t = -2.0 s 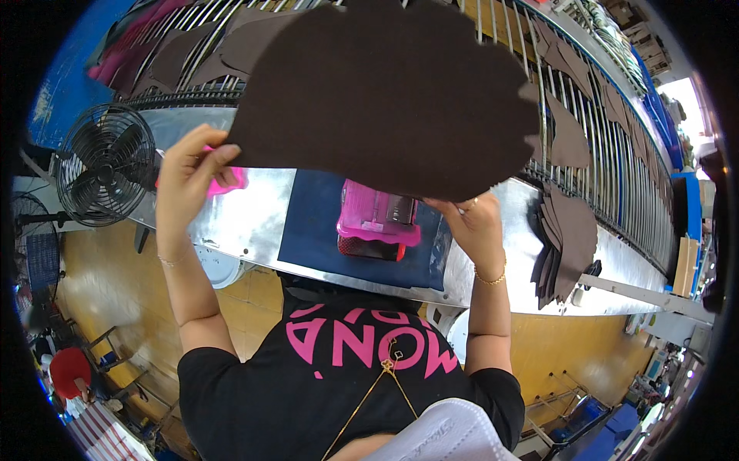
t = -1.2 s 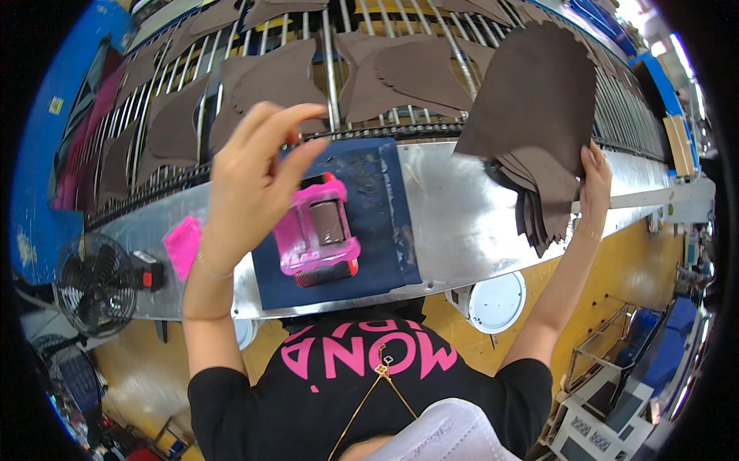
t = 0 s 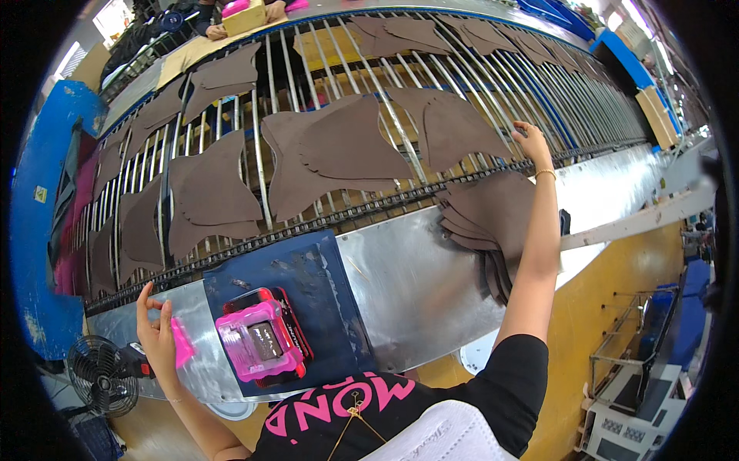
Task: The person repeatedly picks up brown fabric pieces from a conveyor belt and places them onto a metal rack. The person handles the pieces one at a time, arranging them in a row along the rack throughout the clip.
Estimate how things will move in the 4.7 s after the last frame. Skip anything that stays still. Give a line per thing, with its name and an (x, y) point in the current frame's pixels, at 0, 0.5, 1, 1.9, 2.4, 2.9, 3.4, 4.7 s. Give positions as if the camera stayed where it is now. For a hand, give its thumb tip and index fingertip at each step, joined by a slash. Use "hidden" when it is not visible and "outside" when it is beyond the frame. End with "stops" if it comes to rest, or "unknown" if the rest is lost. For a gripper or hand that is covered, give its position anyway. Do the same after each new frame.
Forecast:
brown scalloped fabric piece: (508, 207) (512, 212) (505, 201) (215, 274) (354, 331) (396, 326) (441, 104) (415, 113)
brown scalloped fabric piece: hidden hidden (486, 239) (486, 239) (486, 239) (486, 239) (486, 239) (506, 214)
left hand: (164, 303)/(150, 283) (164, 300)/(158, 280) (171, 312)/(160, 292) (159, 343)/(156, 338) (262, 320)/(258, 311) (320, 233)/(312, 219) (153, 238)/(134, 213) (170, 282)/(158, 263)
right hand: (514, 132)/(517, 123) (522, 247)/(543, 252) (542, 240)/(549, 223) (304, 316)/(299, 313) (441, 310)/(437, 302) (547, 279)/(549, 268) (464, 138)/(477, 131) (525, 252)/(543, 253)

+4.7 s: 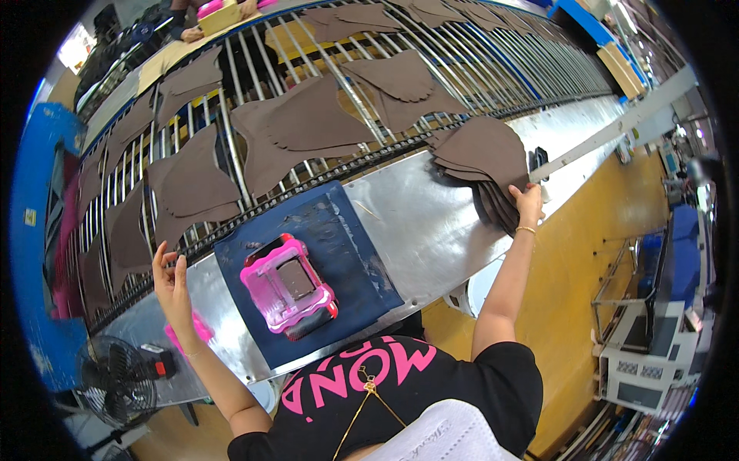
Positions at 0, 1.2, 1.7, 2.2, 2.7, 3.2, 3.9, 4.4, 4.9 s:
brown scalloped fabric piece: (487, 150) (183, 221) (294, 249) (444, 190) (382, 133) (404, 72) (395, 83) stops
left hand: (181, 258)/(166, 241) (135, 317)/(135, 310) (215, 298)/(214, 293) (323, 240)/(316, 236) (374, 71)/(384, 64) (188, 167)/(175, 130) (164, 237)/(138, 212) (194, 239)/(167, 210) (192, 256)/(163, 229)
right hand: (510, 187)/(527, 188) (291, 255)/(285, 250) (374, 235)/(369, 234) (494, 216)/(501, 218) (414, 147)/(422, 143) (396, 98)/(397, 97) (477, 130)/(478, 140) (512, 185)/(525, 189) (519, 176)/(528, 172)

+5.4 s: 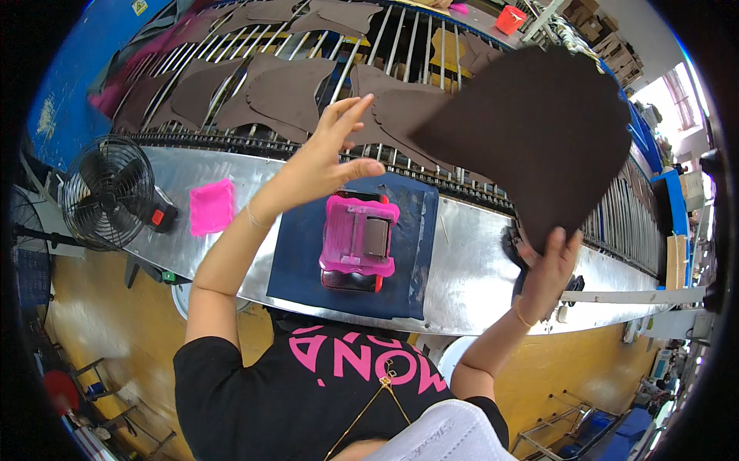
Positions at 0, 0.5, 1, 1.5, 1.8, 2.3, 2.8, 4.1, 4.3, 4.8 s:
brown scalloped fabric piece: (543, 138) (341, 127) (447, 235) (545, 240) (525, 225) (484, 146) (421, 81) (505, 128) (501, 128) (435, 78)
left hand: (375, 157)/(373, 104) (205, 168)/(207, 161) (327, 218)/(332, 210) (461, 224)/(491, 175) (481, 200)/(493, 179) (426, 134)/(427, 129) (358, 104)/(360, 106) (413, 136)/(406, 145) (410, 138)/(405, 146) (379, 108)/(381, 110)
right hand: (561, 229)/(563, 219) (379, 227)/(383, 219) (458, 268)/(461, 261) (584, 305)/(587, 299) (603, 233)/(601, 225) (608, 152)/(607, 131) (557, 242)/(557, 236) (460, 186)/(438, 195) (457, 186)/(435, 195) (479, 202)/(472, 193)

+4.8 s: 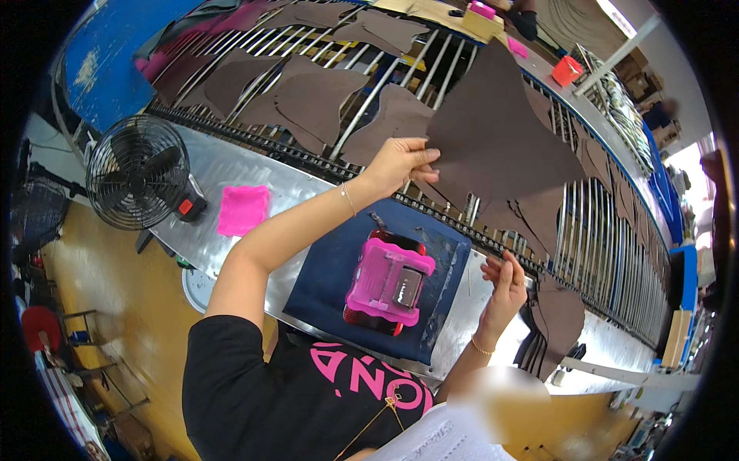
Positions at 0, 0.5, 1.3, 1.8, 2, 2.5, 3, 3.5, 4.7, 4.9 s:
brown scalloped fabric piece: (497, 136) (382, 53) (380, 68) (382, 67) (382, 67) (371, 66) stops
brown scalloped fabric piece: (560, 320) (560, 320) (560, 320) (560, 320) (560, 320) (560, 320) (557, 320) (559, 326) (349, 184) (365, 229)
left hand: (433, 151)/(434, 152) (353, 80)/(354, 80) (358, 82)/(351, 80) (358, 76)/(354, 75) (357, 71)/(349, 73) (332, 62)/(328, 68) (299, 123)/(295, 117) (320, 153)/(317, 141) (242, 202)/(246, 197) (276, 231)/(277, 230)
right hand: (510, 263)/(504, 252) (511, 288)/(505, 282) (499, 290)/(493, 286) (492, 287)/(486, 285) (493, 290)/(487, 287) (515, 306)/(512, 302) (549, 361)/(553, 368) (558, 356)/(564, 360) (411, 281)/(412, 278) (442, 293)/(439, 290)

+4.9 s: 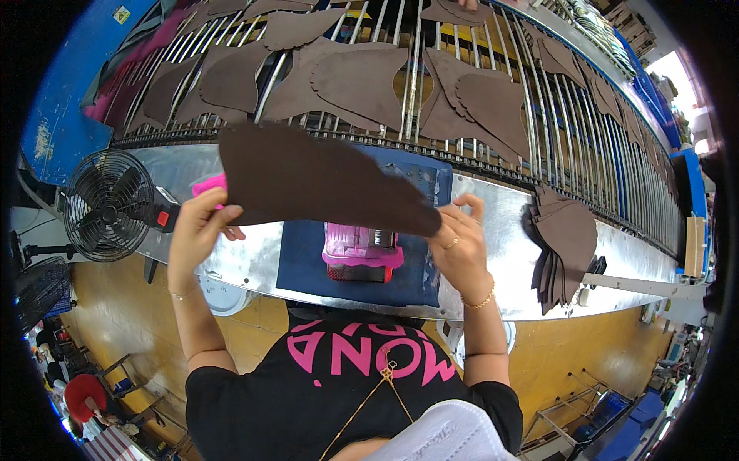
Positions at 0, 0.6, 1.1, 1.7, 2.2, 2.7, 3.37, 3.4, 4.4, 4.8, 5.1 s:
brown scalloped fabric piece: (318, 179) (525, 266) (551, 149) (426, 30) (408, 33) (389, 34) stops
brown scalloped fabric piece: (570, 234) (570, 234) (570, 234) (570, 234) (570, 234) (570, 234) (565, 231) (563, 231) (408, 56) (336, 121) (438, 203)
left hand: (237, 209)/(238, 208) (405, 242)/(400, 233) (581, 70)/(596, 65) outside (240, 135)/(226, 101) (245, 163)/(227, 130) (284, 168)/(274, 126) (284, 171)/(274, 129) (266, 125)/(271, 118) (211, 181)/(211, 177) (313, 205)/(312, 200)
right hand: (422, 226)/(416, 223) (531, 296)/(535, 296) (599, 226)/(607, 212) (440, 68)/(439, 66) (423, 58)/(425, 54) (461, 59)/(463, 58) (567, 268)/(575, 279) (567, 269)/(576, 281) (463, 185)/(471, 186) (400, 214)/(402, 207) (466, 240)/(467, 231)

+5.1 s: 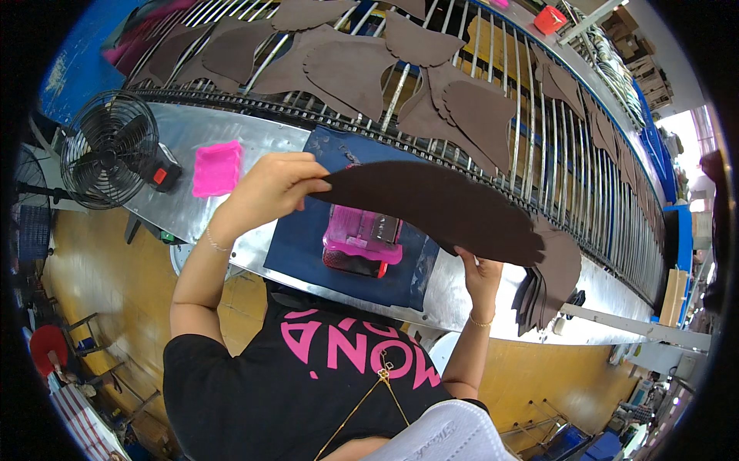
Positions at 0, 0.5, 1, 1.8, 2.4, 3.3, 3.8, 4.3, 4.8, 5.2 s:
brown scalloped fabric piece: (445, 207) (552, 235) (562, 154) (540, 149) stops
brown scalloped fabric piece: (560, 263) (560, 263) (560, 263) (554, 265) (611, 214) (385, 159) (535, 258) (575, 172) (536, 170) (536, 171)
left hand: (323, 187)/(322, 183) (444, 220)/(453, 205) (354, 153)/(369, 130) (340, 148)/(352, 125) (375, 149)/(389, 120) (259, 166)/(259, 163) (418, 225)/(418, 215) (358, 135)/(365, 108) (285, 115)/(287, 87) (303, 115)/(306, 85)
right hand: (459, 250)/(462, 242) (542, 303)/(547, 293) (544, 180)/(548, 176) (540, 309)/(548, 319) (603, 291)/(605, 279) (430, 233)/(431, 225) (544, 295)/(544, 294) (596, 220)/(599, 214) (564, 199)/(569, 198) (546, 299)/(554, 311)

